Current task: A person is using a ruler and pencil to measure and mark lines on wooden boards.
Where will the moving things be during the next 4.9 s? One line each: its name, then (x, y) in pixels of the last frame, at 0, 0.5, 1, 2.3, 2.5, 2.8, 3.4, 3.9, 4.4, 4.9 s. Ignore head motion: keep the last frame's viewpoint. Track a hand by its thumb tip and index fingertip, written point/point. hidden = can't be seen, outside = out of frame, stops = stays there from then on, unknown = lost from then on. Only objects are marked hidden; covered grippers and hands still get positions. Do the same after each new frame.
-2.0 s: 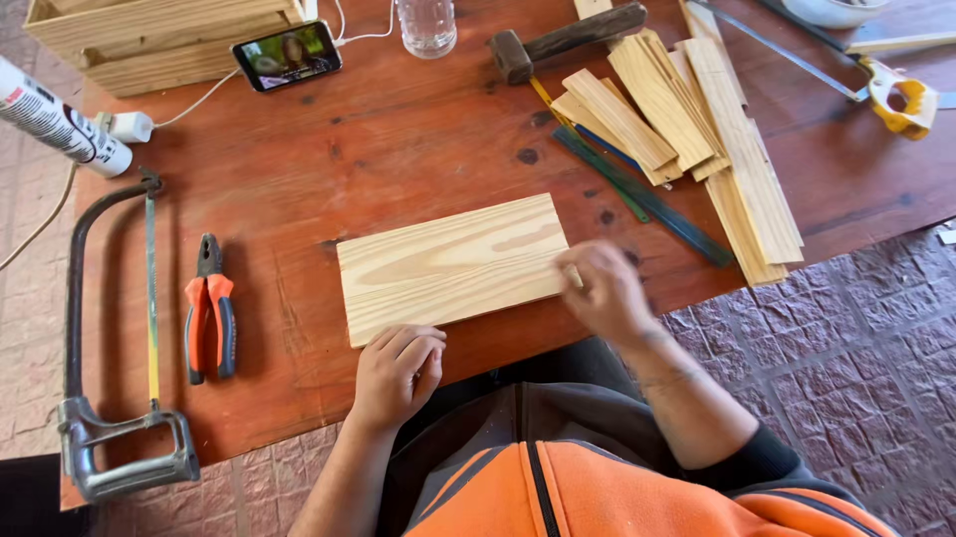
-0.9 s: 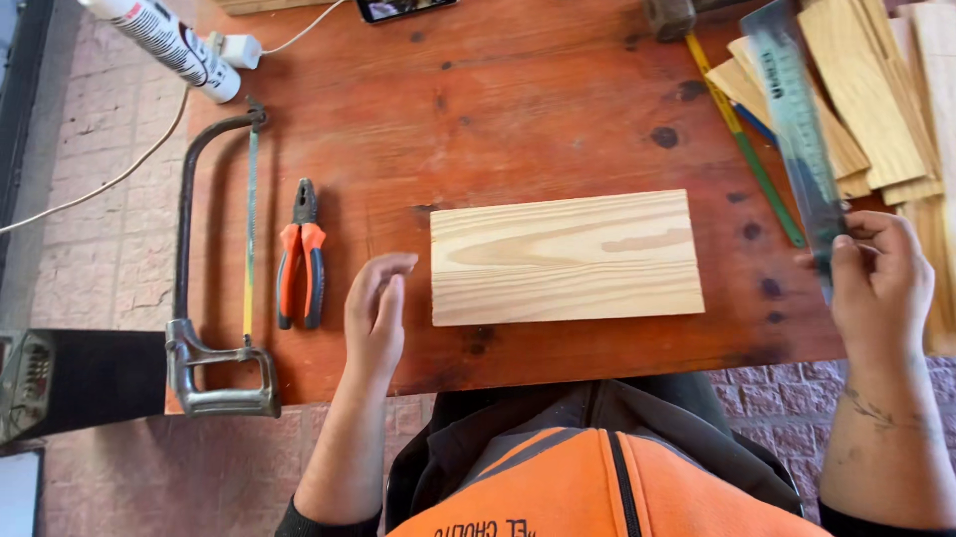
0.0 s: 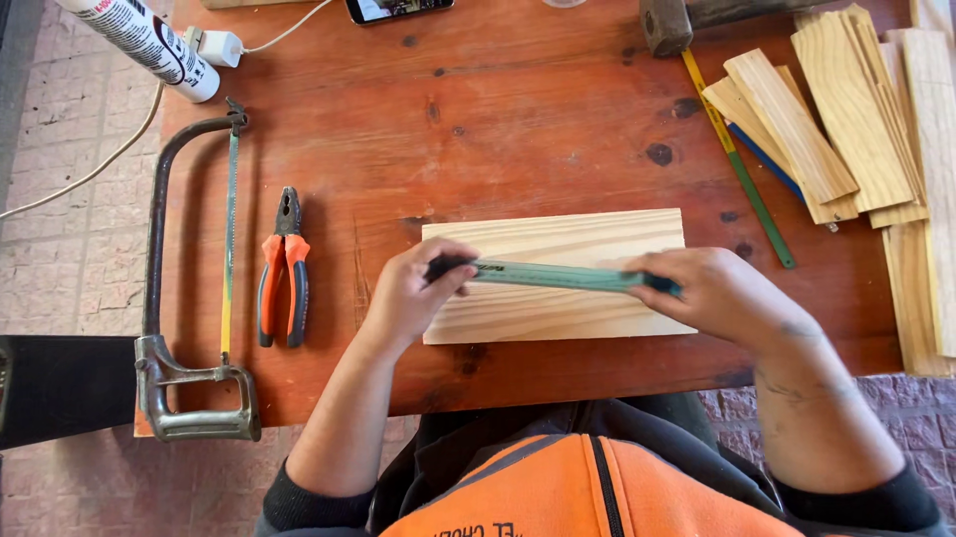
green transparent ruler: (553, 276) (568, 152) (537, 261) (543, 229) (543, 225) (541, 221) (545, 213) (551, 212) (550, 211) (543, 220)
left hand: (476, 274)/(477, 257) (530, 326)/(525, 299) (408, 255)/(402, 227) (426, 257)/(414, 239) (429, 255)/(415, 243) (426, 250)/(413, 239) (426, 247)/(422, 230) (425, 248)/(419, 233) (427, 248)/(418, 233) (429, 249)/(415, 241)
right hand: (633, 298)/(620, 278) (556, 250)/(555, 206) (600, 287)/(581, 247) (679, 265)/(676, 232) (680, 256)/(676, 229) (683, 248)/(680, 222) (683, 249)/(683, 210) (678, 246)/(674, 218) stops

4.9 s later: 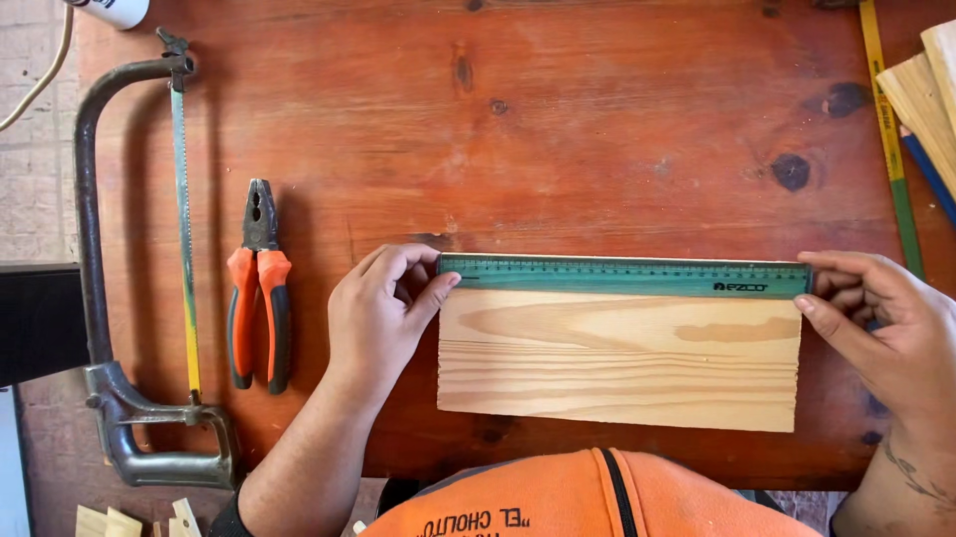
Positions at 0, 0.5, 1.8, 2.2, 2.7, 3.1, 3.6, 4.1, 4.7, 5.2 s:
green transparent ruler: (623, 276) (621, 284) (795, 338) (670, 308) (592, 312) (623, 328) (656, 356) (770, 304) (650, 255) (658, 342)
long narrow wooden strip with pencil line: hidden hidden outside outside (618, 327) (567, 346) (567, 346) (565, 335) (600, 101) (618, 280)
left hand: (453, 276)/(436, 264) (445, 288)/(432, 287) (615, 312)/(625, 304) (448, 341)/(439, 332) (333, 368)/(336, 367) (372, 356)/(382, 347) (431, 334)/(440, 322) (560, 379)/(572, 290) (611, 221)/(577, 145) (611, 285)/(576, 261)
right hand: (799, 299)/(802, 258) (798, 302)/(806, 259) outside outside (764, 422)/(766, 393) (794, 347)/(800, 331) (861, 374)/(842, 349) outside (864, 379)/(861, 359) (865, 433)/(874, 426)

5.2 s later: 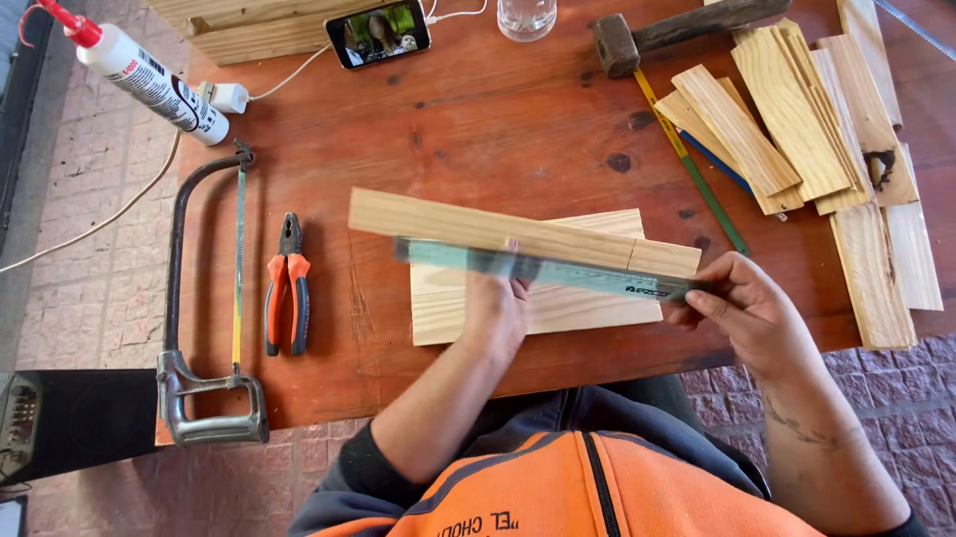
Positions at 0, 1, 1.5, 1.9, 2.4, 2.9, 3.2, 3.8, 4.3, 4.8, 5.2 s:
green transparent ruler: (556, 273) (559, 307) (561, 302) (553, 294) (563, 306) (537, 255) (537, 251) (527, 247) stops
long narrow wooden strip with pencil line: (523, 239) (572, 283) (572, 283) (569, 286) (576, 324) stops
left hand: (517, 239)/(496, 232) (403, 345)/(388, 314) (435, 363)/(406, 295) (426, 345)/(408, 309) (425, 347)/(414, 311) (411, 278)/(406, 254) (406, 263)/(404, 257) stops
right hand: (692, 299)/(697, 293) (664, 270)/(656, 251) (660, 257)/(652, 243) (683, 257)/(674, 236) (695, 308)/(695, 258) (646, 266)/(653, 237) (650, 264)/(655, 225) (658, 239)/(661, 226) (649, 237)/(649, 219) stops

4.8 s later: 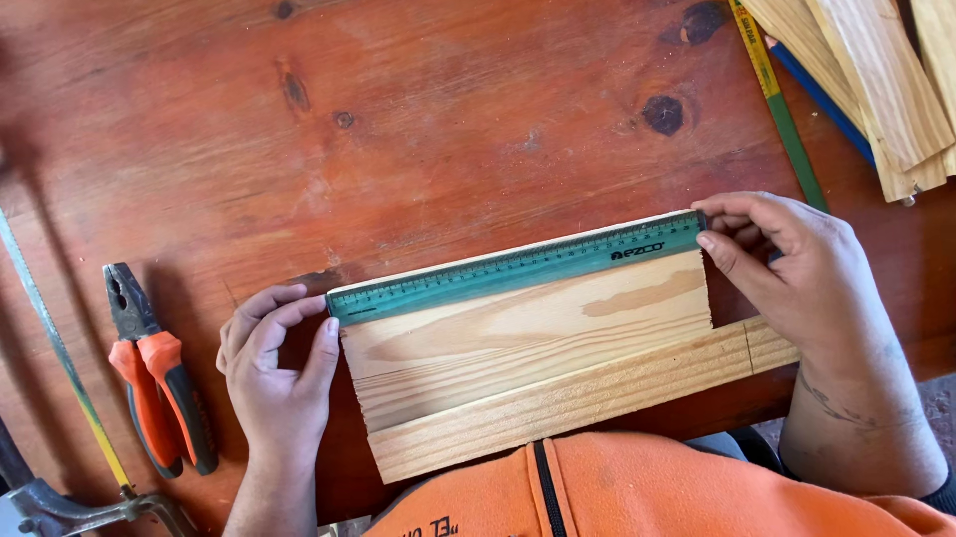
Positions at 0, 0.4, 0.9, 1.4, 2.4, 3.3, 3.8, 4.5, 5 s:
green transparent ruler: (517, 268) (518, 268) (527, 266) (541, 286) (562, 370) (571, 372) (526, 413) (539, 371) (539, 371)
long narrow wooden strip with pencil line: (597, 391) (597, 391) (597, 391) (597, 391) (597, 391) (574, 396) (553, 412) (552, 381) (563, 378)
left hand: (329, 321)/(320, 306) (333, 318)/(325, 305) (332, 322)/(323, 309) (323, 360)/(318, 349) (400, 447)/(355, 419) (383, 455)/(352, 441) (391, 473)/(352, 450) (372, 420)/(342, 405) (365, 413)/(351, 408)
right hand: (704, 240)/(699, 213) (707, 238)/(702, 212) (710, 233)/(706, 205) (747, 237)/(749, 202) (751, 324)/(732, 289) (762, 334)/(752, 286) unknown

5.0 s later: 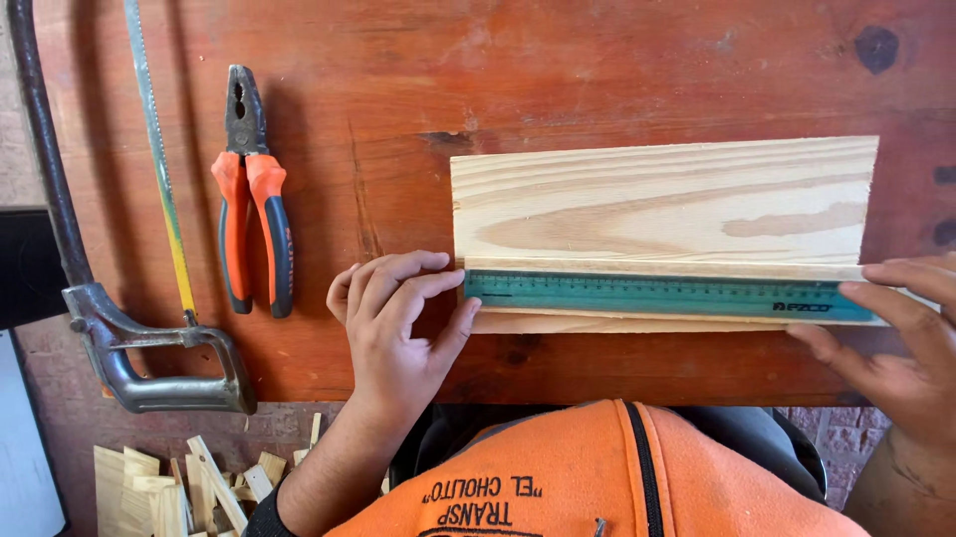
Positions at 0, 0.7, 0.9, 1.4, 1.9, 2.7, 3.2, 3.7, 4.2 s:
green transparent ruler: (666, 294) (678, 292) (678, 292) (679, 291) (681, 295) (681, 301) (707, 305) (707, 311) (697, 307)
long narrow wooden strip with pencil line: (714, 295) (752, 293) (755, 293) (767, 292) (768, 297) (760, 294) (807, 309) (817, 323) (799, 313)
left hand: (474, 292)/(464, 281) (473, 292)/(465, 283) (474, 293)/(467, 282) (475, 294)/(466, 281) (471, 297)/(473, 288) (482, 311)/(487, 308) (570, 327)/(572, 314) (764, 352)/(793, 328) (745, 345)/(777, 322)
right hand: (794, 327)/(838, 286) (832, 310)/(886, 299) (835, 307)/(898, 302) (849, 307)/(902, 297) (856, 309)/(887, 297) (854, 307)/(880, 296) (903, 313)/(933, 298) outside outside

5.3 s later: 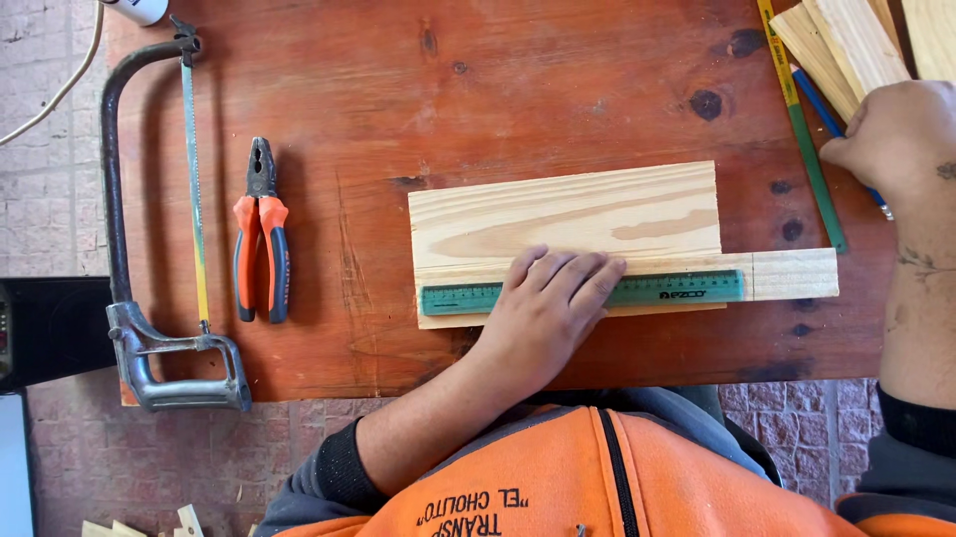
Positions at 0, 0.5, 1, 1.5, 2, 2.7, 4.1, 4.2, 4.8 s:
green transparent ruler: (583, 292) (561, 290) (549, 292) (550, 288) (556, 288) (571, 280) stops
long narrow wooden strip with pencil line: (630, 282) (607, 278) (584, 279) (585, 274) (594, 275) (615, 270) stops
blue pencil: (841, 140) (793, 183) (739, 231) (678, 286) (744, 248) (859, 172) (851, 184) (850, 184) (844, 182)
left hand: (599, 300)/(623, 266) (586, 301)/(585, 277) (566, 298)/(577, 277) (575, 301)/(588, 271) (577, 299)/(589, 274) (588, 289)/(597, 265) stops

